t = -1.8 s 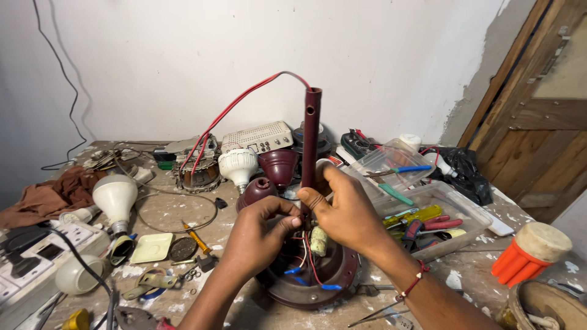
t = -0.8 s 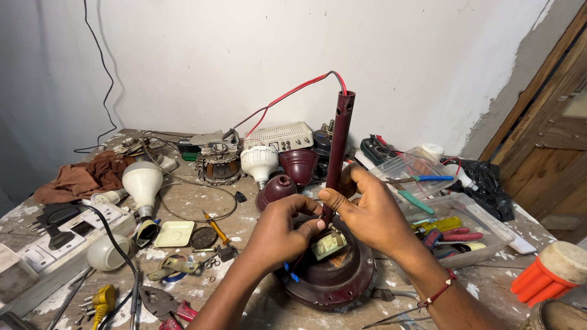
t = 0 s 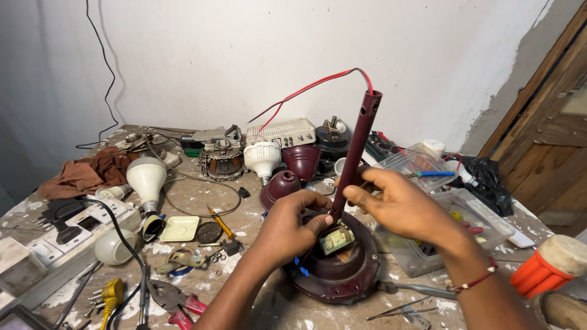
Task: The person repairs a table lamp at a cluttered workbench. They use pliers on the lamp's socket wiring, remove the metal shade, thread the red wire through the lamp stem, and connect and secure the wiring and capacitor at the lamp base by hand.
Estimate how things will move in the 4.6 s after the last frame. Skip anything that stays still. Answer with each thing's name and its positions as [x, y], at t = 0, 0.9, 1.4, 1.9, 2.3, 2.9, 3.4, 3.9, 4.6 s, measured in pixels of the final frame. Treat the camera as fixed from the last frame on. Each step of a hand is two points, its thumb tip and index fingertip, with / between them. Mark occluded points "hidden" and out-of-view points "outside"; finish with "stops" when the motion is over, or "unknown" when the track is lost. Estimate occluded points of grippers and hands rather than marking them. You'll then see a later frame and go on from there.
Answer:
maroon lamp base with stem: [334, 255] [334, 258] [333, 261] [332, 261] [339, 255] [343, 250] [323, 241] [309, 235] [310, 233]
red twin wire: [316, 83] [304, 84] [331, 83] [324, 87] [330, 89] [345, 66] [254, 61] [184, 65] [179, 64]
left hand: [331, 221]/[326, 208] [333, 218]/[321, 206] [332, 218]/[322, 206] [338, 216]/[325, 206] [340, 128]/[342, 123] [347, 83]/[347, 83] [255, 76]/[256, 76] [216, 81]/[217, 81] [223, 83]/[218, 83]
right hand: [346, 194]/[342, 195] [350, 208]/[339, 198] [339, 215]/[344, 209] [347, 220]/[345, 213] [351, 218]/[353, 212] [343, 213]/[346, 206] [321, 197]/[319, 193] [299, 194]/[301, 188] [297, 191]/[303, 191]

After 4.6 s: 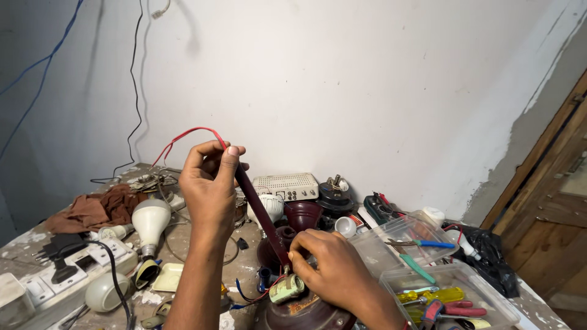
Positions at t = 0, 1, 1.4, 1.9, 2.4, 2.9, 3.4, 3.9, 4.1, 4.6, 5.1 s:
red twin wire: [197, 129] [200, 129] [177, 129] [181, 146] [178, 143] [178, 143] [185, 135] [201, 134] [198, 133] [297, 253] [296, 251]
right hand: [291, 256]/[298, 255] [290, 256]/[296, 255] [298, 260]/[302, 254] [301, 260]/[303, 253] [291, 255]/[296, 252] [301, 253]/[305, 248] [294, 258]/[295, 244] [311, 261]/[314, 256] [300, 259]/[300, 250] [314, 255]/[315, 250] [305, 256]/[303, 246]

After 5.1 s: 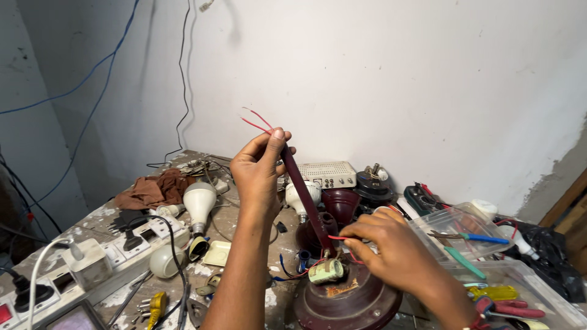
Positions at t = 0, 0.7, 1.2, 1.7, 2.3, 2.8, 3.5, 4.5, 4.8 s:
maroon lamp base with stem: [341, 288] [340, 290] [344, 293] [352, 297] [361, 313] [348, 286] [327, 286] [327, 293] [328, 295]
red twin wire: [338, 238] [341, 240] [348, 241] [372, 245] [375, 247] [372, 233] [358, 239] [356, 248] [353, 252]
left hand: [279, 133]/[283, 132] [278, 132]/[282, 132] [274, 135]/[277, 135] [315, 162]/[308, 141] [375, 242]/[378, 222] [356, 214]/[344, 206] [334, 208]/[326, 206] [342, 218]/[334, 215] [345, 223]/[342, 216]
right hand: [348, 243]/[344, 233] [348, 246]/[346, 235] [365, 244]/[369, 241] [377, 236]/[383, 233] [391, 235]/[385, 228] [383, 228]/[388, 226] [377, 243]/[384, 243] [355, 253]/[361, 249] [358, 256]/[363, 254]

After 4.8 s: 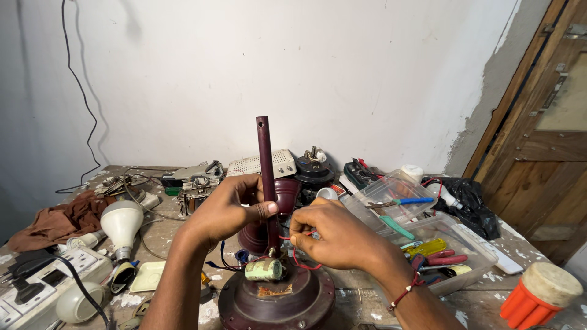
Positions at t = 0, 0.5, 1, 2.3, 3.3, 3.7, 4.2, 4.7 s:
maroon lamp base with stem: [275, 287] [279, 285] [278, 283] [281, 288] [280, 290] [280, 291] [280, 292] [280, 299]
red twin wire: [288, 239] [304, 247] [333, 240] [289, 239] [310, 252] [294, 253] [292, 254] [293, 268]
left hand: [276, 211]/[272, 204] [276, 207]/[265, 204] [275, 206]/[263, 204] [282, 211]/[276, 205] [280, 212]/[273, 207] [280, 214]/[269, 209] [280, 217]/[271, 211] [281, 227]/[280, 214]
right hand: [294, 242]/[299, 238] [314, 252]/[318, 245] [357, 239]/[358, 233] [289, 249]/[293, 234] [312, 235]/[306, 217] [298, 255]/[293, 246] [296, 263]/[292, 254] [299, 272]/[301, 264]

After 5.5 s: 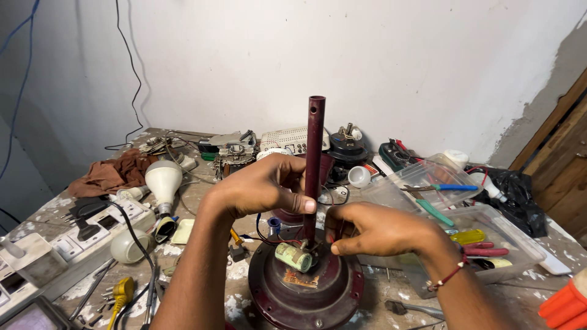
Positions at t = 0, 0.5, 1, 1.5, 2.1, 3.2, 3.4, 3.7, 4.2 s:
maroon lamp base with stem: [305, 273] [305, 274] [305, 274] [313, 277] [314, 278] [321, 285] stops
red twin wire: [327, 246] [332, 245] [337, 237] [352, 238] [342, 229] [340, 240] [340, 238] [340, 237] [346, 240]
left hand: [313, 211]/[304, 198] [311, 211]/[307, 199] [314, 209]/[319, 194] [319, 217]/[324, 202] [322, 221]/[315, 213] [329, 228]/[315, 214] [326, 228]/[321, 212] [324, 222]/[326, 210] [312, 233]/[306, 228]
right hand: [335, 252]/[333, 242] [341, 244]/[338, 236] [332, 221]/[330, 207] [317, 184]/[328, 176] [319, 180]/[326, 178] [329, 181]/[336, 179] [325, 182]/[340, 179] [321, 183]/[344, 178] [321, 183]/[334, 166]

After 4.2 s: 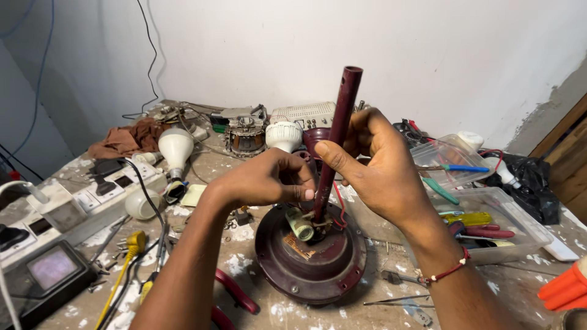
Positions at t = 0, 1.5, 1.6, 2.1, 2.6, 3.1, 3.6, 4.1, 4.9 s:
red twin wire: [340, 204] [342, 181] stops
left hand: [311, 199]/[305, 195] [308, 219]/[302, 212] [307, 217]/[303, 209] [304, 216]/[304, 205] [303, 210]/[302, 205] [300, 215]/[299, 206] [290, 207]/[297, 194] [300, 205]/[297, 207] [297, 211]/[296, 209]
right hand: [319, 146]/[334, 132] [324, 219]/[328, 215] [323, 219]/[329, 216] [324, 215]/[326, 214] [323, 214]/[325, 215] [320, 215]/[322, 217] stops

